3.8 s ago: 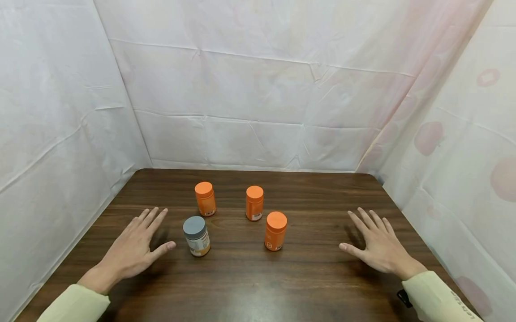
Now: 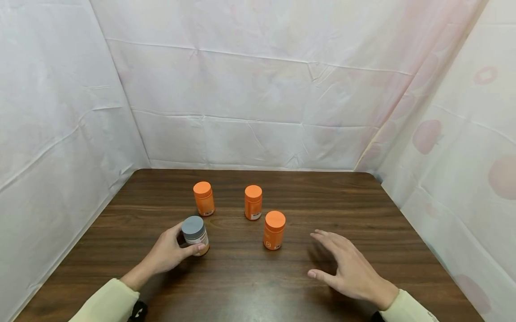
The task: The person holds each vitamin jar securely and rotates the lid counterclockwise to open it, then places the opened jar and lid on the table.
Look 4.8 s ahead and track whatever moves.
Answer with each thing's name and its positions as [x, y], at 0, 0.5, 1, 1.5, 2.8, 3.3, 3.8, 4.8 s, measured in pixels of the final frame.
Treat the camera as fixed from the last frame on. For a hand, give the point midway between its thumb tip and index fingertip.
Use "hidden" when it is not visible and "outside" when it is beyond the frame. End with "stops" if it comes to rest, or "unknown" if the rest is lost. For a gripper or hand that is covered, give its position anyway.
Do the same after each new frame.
gray vitamin jar with white label: [197, 242] [199, 244] [205, 246] [211, 248] [228, 253] [233, 255] [238, 258] [249, 260]
gray jar lid: [193, 226] [195, 227] [202, 229] [209, 231] [227, 237] [234, 239] [241, 243] [253, 248]
left hand: [198, 236] [200, 237] [207, 239] [214, 241] [232, 248] [239, 252] [244, 256] [257, 260]

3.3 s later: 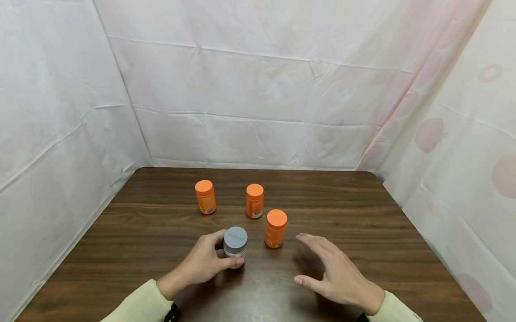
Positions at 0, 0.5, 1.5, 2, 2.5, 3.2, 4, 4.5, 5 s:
gray vitamin jar with white label: [235, 253] [240, 256] [250, 258] [255, 260] [258, 263] stops
gray jar lid: [235, 238] [242, 242] [255, 247] [261, 250] [267, 254] [273, 259] stops
left hand: [240, 251] [246, 254] [258, 259] [263, 263] [267, 266] [268, 272] stops
right hand: [296, 259] [292, 260] [284, 264] [279, 266] [274, 265] [269, 261] stops

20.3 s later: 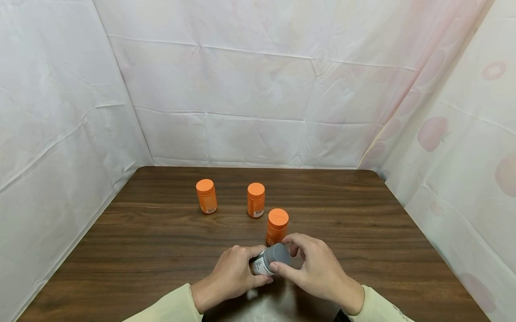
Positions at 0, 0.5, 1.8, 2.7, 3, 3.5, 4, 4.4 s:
gray jar lid: [278, 255] [278, 255] [279, 258] [281, 258] [283, 258] [285, 256] [290, 256] [294, 255]
right hand: [275, 259] [274, 260] [275, 263] [280, 262] [281, 262] [284, 261] [290, 260] [295, 260]

